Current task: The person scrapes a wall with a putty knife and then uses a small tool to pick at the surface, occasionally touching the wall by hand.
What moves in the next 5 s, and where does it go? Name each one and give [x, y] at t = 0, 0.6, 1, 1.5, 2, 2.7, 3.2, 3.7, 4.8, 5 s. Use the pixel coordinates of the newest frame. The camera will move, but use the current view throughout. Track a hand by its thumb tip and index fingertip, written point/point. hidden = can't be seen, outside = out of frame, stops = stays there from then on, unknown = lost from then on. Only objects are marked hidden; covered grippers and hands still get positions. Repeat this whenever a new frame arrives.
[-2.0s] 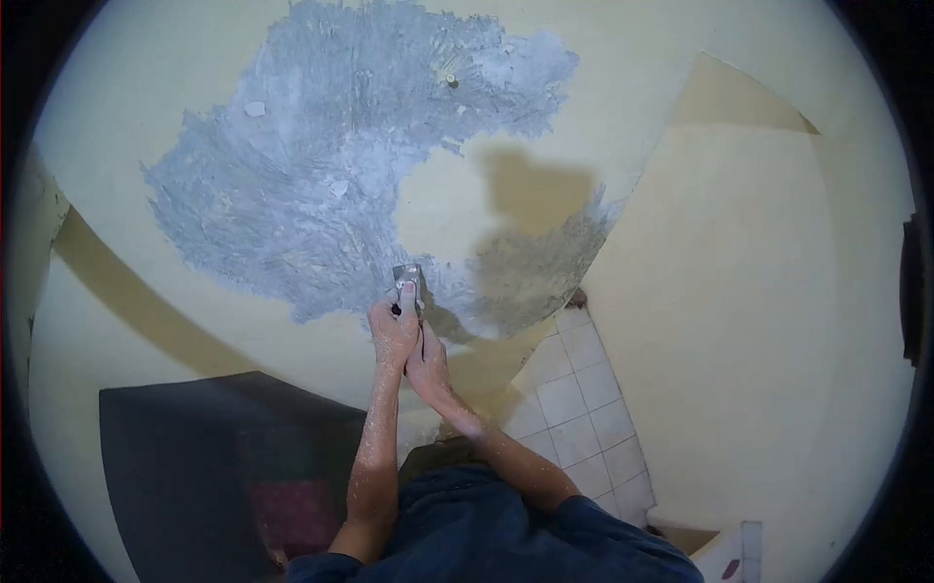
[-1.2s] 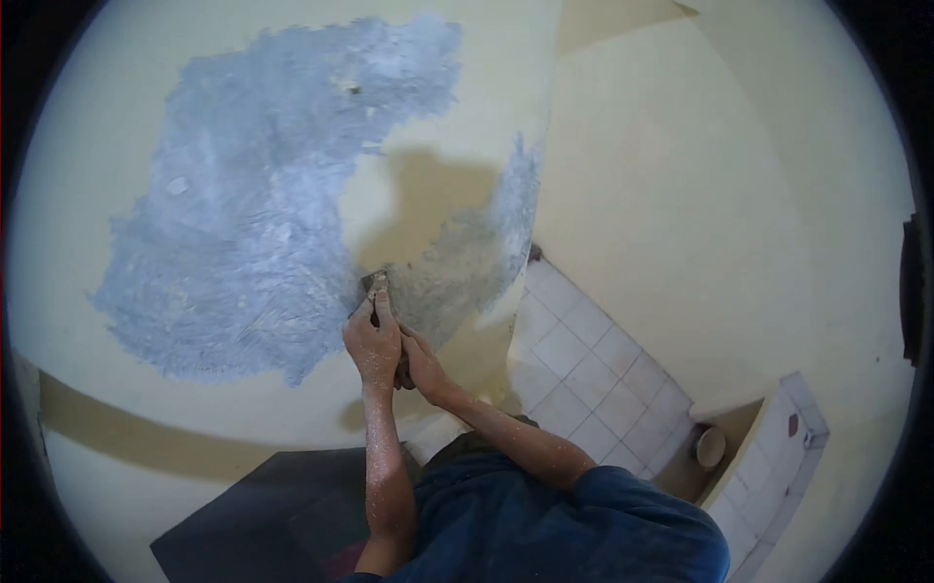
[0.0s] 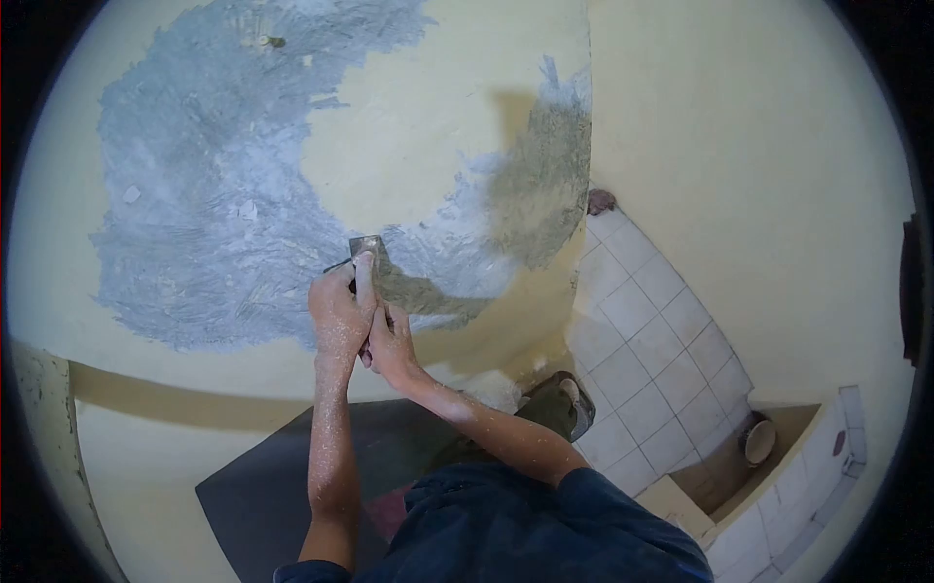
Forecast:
metal putty knife: [371, 277] [371, 280] [374, 279] [372, 266] [368, 262] [357, 277] [349, 254] [358, 278] [351, 255] [354, 260]
left hand: [365, 255]/[359, 282] [368, 262]/[357, 284] [370, 260]/[364, 284] [365, 253]/[365, 281] [358, 244]/[359, 274] [346, 260]/[348, 286] [337, 236]/[338, 270] [348, 257]/[351, 284] [334, 237]/[345, 270] [336, 242]/[347, 274]
right hand: [371, 296]/[354, 320] [374, 287]/[359, 324] [373, 284]/[367, 323] [373, 282]/[368, 321] [372, 273]/[363, 316] [362, 281]/[355, 323] [354, 268]/[348, 310] [362, 281]/[355, 325] [357, 268]/[363, 302] [362, 265]/[369, 305]

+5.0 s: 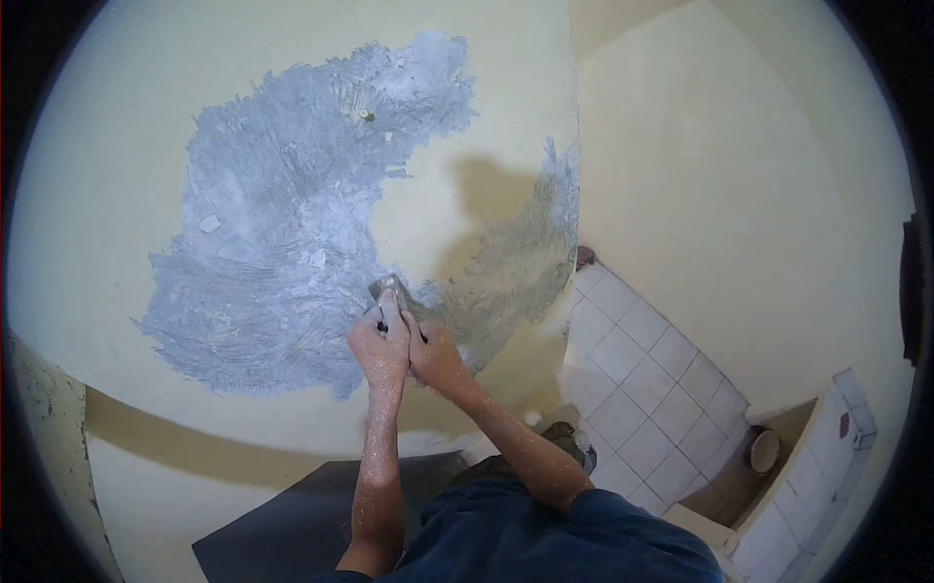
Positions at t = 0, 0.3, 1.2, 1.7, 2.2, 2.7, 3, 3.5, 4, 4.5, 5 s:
metal putty knife: [398, 309] [395, 294] [387, 297] [392, 291] [391, 299] [394, 293] [392, 289] [393, 283] [383, 267] [385, 292] [383, 264]
left hand: [388, 292]/[393, 321] [383, 275]/[388, 307] [371, 272]/[380, 307] [378, 270]/[384, 303] [380, 275]/[386, 308] [382, 266]/[390, 298] [379, 260]/[383, 294] [378, 254]/[383, 290] [369, 246]/[370, 285] [371, 266]/[371, 306] [372, 235]/[369, 274]
right hand: [405, 314]/[407, 350] [401, 295]/[409, 347] [393, 293]/[401, 342] [399, 293]/[405, 339] [398, 300]/[400, 349] [399, 298]/[403, 350] [395, 292]/[395, 345] [398, 285]/[399, 331] [388, 272]/[385, 326] [386, 295]/[392, 344] [391, 274]/[387, 326]

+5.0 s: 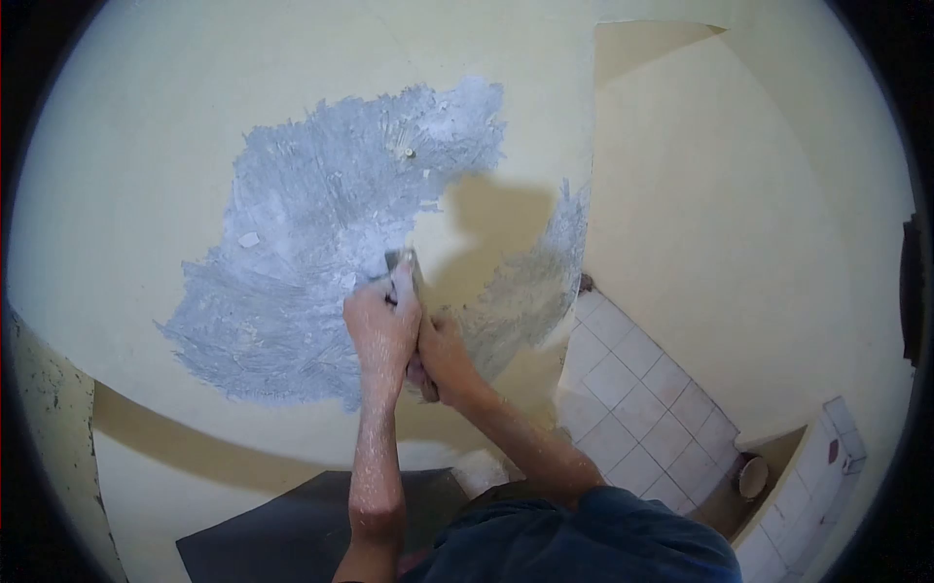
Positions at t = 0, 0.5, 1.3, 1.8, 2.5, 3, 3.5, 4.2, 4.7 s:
metal putty knife: [410, 290] [415, 286] [422, 288] [430, 246] [448, 253] [444, 267] [435, 278] [435, 274] [437, 242]
left hand: [404, 264]/[395, 298] [412, 261]/[399, 297] [418, 254]/[407, 290] [422, 227]/[415, 265] [428, 237]/[456, 272] [422, 249]/[440, 270] [420, 257]/[433, 283] [416, 249]/[419, 277] [420, 223]/[423, 258]
right hand: [416, 299]/[409, 347] [414, 291]/[408, 333] [422, 298]/[422, 336] [437, 256]/[432, 306] [458, 258]/[475, 286] [452, 276]/[466, 309] [440, 280]/[450, 332] [440, 271]/[451, 327] [440, 240]/[447, 299]

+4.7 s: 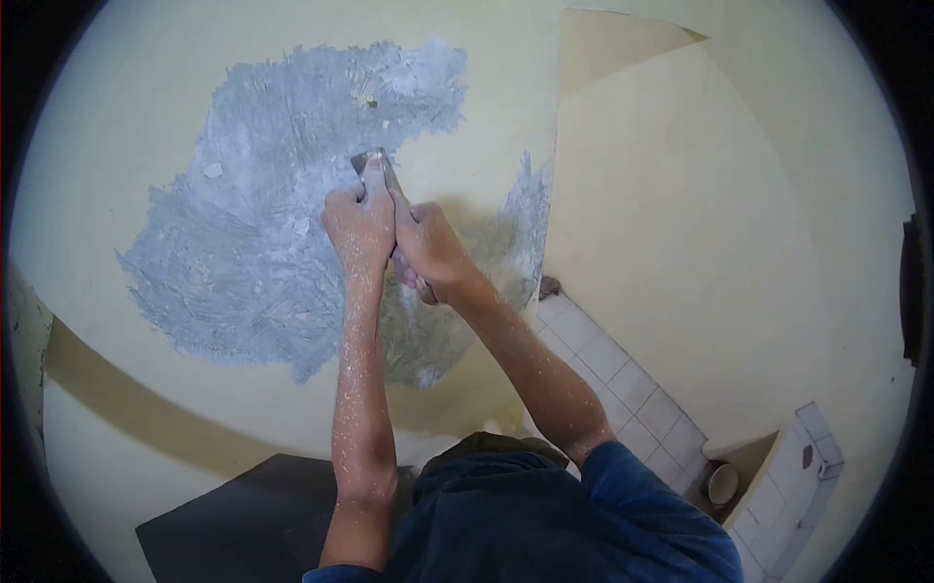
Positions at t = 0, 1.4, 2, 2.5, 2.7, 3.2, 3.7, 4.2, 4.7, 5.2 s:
metal putty knife: [391, 192] [591, 406] [582, 403] [597, 374] [598, 347] [660, 214] [601, 85] [547, 68] [532, 78] [537, 77]
left hand: [376, 171]/[377, 211] [394, 187]/[376, 153] [452, 273]/[480, 230] [482, 274]/[490, 254] [513, 172]/[531, 148] [385, 5]/outside [287, 35]/outside [283, 39]/outside stops
right hand: [394, 189]/[396, 249] [592, 403]/[582, 422] [580, 404]/[570, 415] [590, 391]/[593, 376] [601, 369]/[605, 357] [682, 209]/[685, 213] [648, 38]/[630, 74] [612, 32]/[580, 75] [572, 39]/[559, 91] [590, 57]/[569, 108]

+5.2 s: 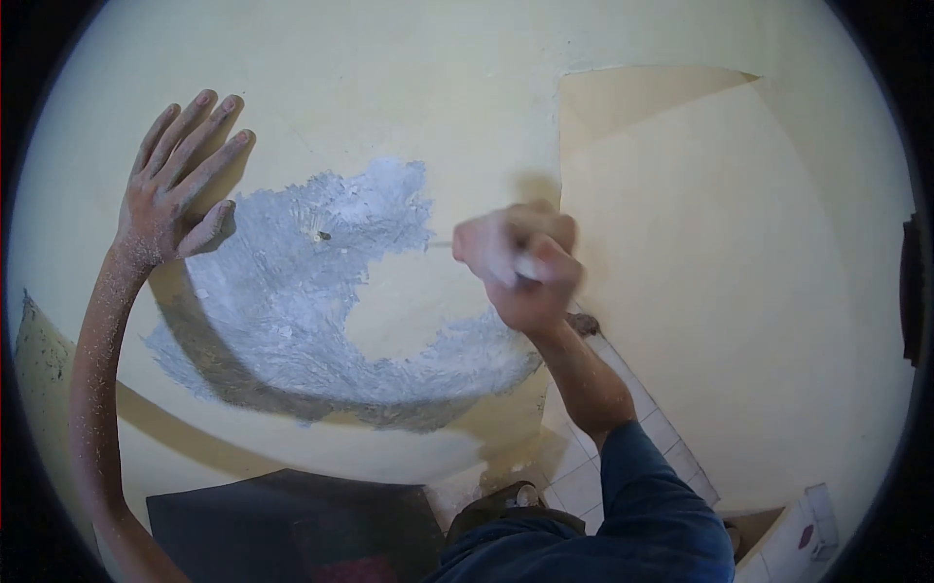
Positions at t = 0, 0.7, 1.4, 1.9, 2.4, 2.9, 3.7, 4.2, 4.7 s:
metal putty knife: [458, 246] [446, 265] [442, 271] [433, 280] [438, 288] [445, 267] [455, 263] [448, 261] [418, 261]
right hand: [524, 220]/[512, 270] [488, 273]/[495, 298] [503, 262]/[492, 293] [468, 289]/[476, 309] [478, 294]/[483, 315] [530, 256]/[502, 291] [562, 277]/[523, 305] [551, 286]/[518, 306] [465, 276]/[460, 297]

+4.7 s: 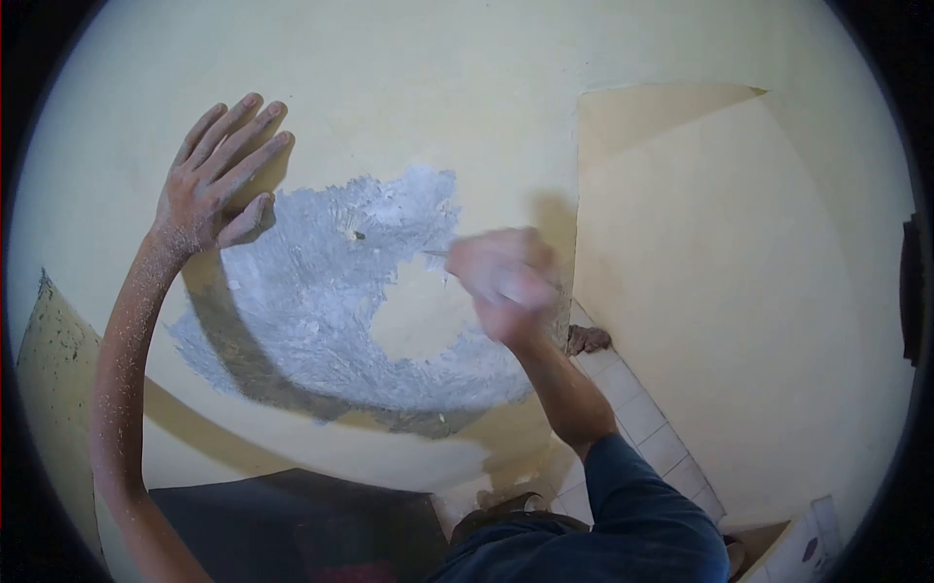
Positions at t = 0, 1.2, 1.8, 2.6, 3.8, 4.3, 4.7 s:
metal putty knife: [454, 258] [404, 285] [423, 277] [464, 287] [435, 313] [387, 300] [408, 319]
right hand: [497, 270]/[489, 293] [459, 280]/[464, 303] [486, 300]/[478, 316] [484, 274]/[480, 301] [439, 302]/[455, 317] [410, 313]/[429, 320] [403, 323]/[430, 325]

